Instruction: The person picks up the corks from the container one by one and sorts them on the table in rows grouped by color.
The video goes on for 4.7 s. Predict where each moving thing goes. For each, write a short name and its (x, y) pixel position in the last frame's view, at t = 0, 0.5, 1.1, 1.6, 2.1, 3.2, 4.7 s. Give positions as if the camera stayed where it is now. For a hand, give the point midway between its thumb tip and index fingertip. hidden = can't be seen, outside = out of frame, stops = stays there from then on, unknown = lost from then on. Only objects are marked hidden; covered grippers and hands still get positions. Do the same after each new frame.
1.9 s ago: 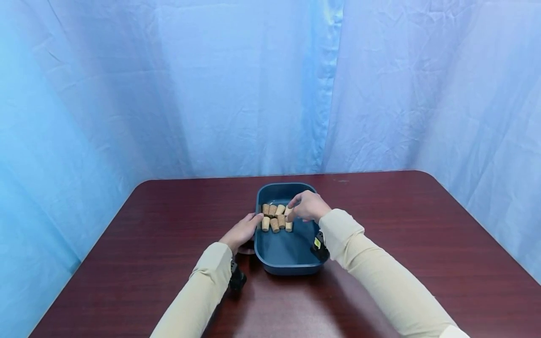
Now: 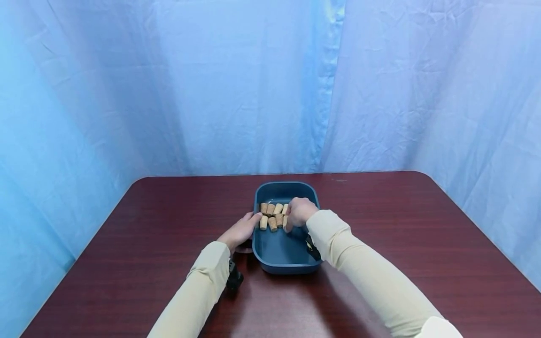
pale tan cork: (286, 222) (291, 209) (308, 194) (323, 197) (333, 205) (333, 211) (330, 212)
right hand: (290, 224) (295, 212) (311, 196) (326, 199) (336, 206) (336, 210) (333, 212)

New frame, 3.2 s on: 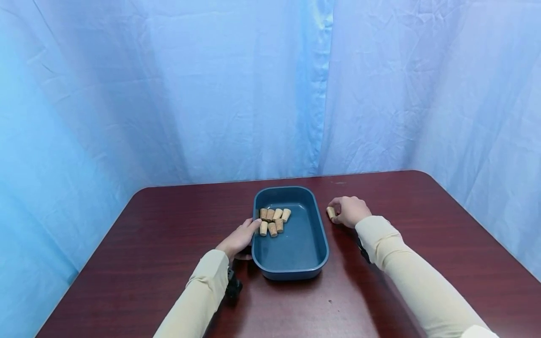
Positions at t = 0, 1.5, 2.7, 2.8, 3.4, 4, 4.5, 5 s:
right hand: (335, 213) (333, 214) (336, 213) (336, 214) (336, 212) (336, 214) (332, 201) (317, 198)

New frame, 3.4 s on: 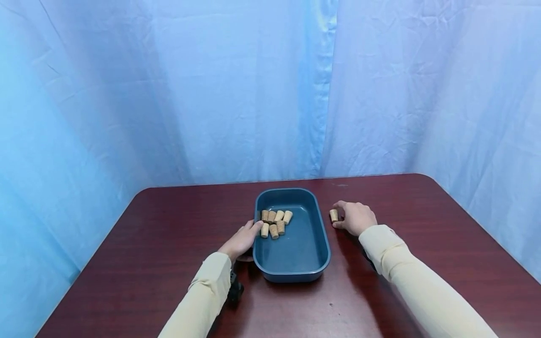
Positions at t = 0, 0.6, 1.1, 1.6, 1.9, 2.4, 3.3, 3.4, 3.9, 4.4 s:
right hand: (337, 215) (337, 216) (334, 203) (319, 200) (309, 202) (295, 206) (284, 220) (285, 221) (285, 227) (284, 230)

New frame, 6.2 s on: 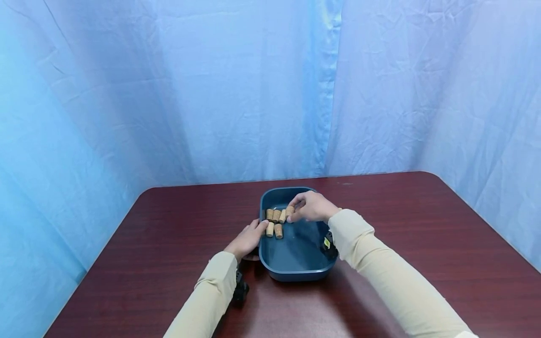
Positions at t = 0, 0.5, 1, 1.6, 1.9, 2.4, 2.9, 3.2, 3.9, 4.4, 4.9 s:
brown cork: (290, 212) (302, 204) (319, 203) (337, 216) (342, 226) (344, 232) stops
right hand: (293, 213) (304, 206) (321, 206) (340, 219) (347, 227) (348, 234) stops

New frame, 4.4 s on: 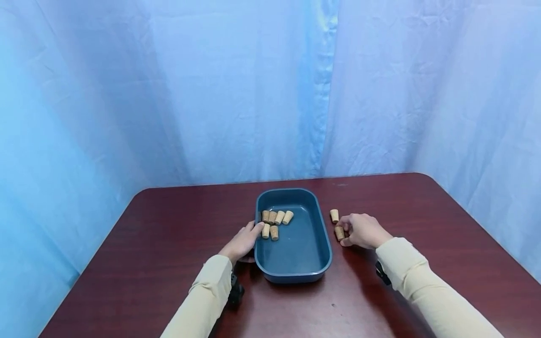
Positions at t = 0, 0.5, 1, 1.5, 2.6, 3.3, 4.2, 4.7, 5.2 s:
right hand: (343, 237) (343, 237) (343, 235) (343, 228) (302, 207) (284, 214) (279, 225) (278, 232) (278, 235)

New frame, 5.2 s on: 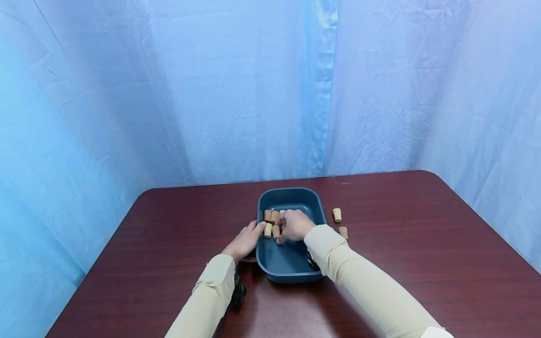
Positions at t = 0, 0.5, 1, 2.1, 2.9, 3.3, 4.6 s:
brown cork: (276, 232) (277, 230) (278, 220) (319, 204) (356, 220) (360, 229) (361, 232)
right hand: (279, 235) (281, 233) (282, 221) (322, 207) (360, 223) (365, 232) (365, 236)

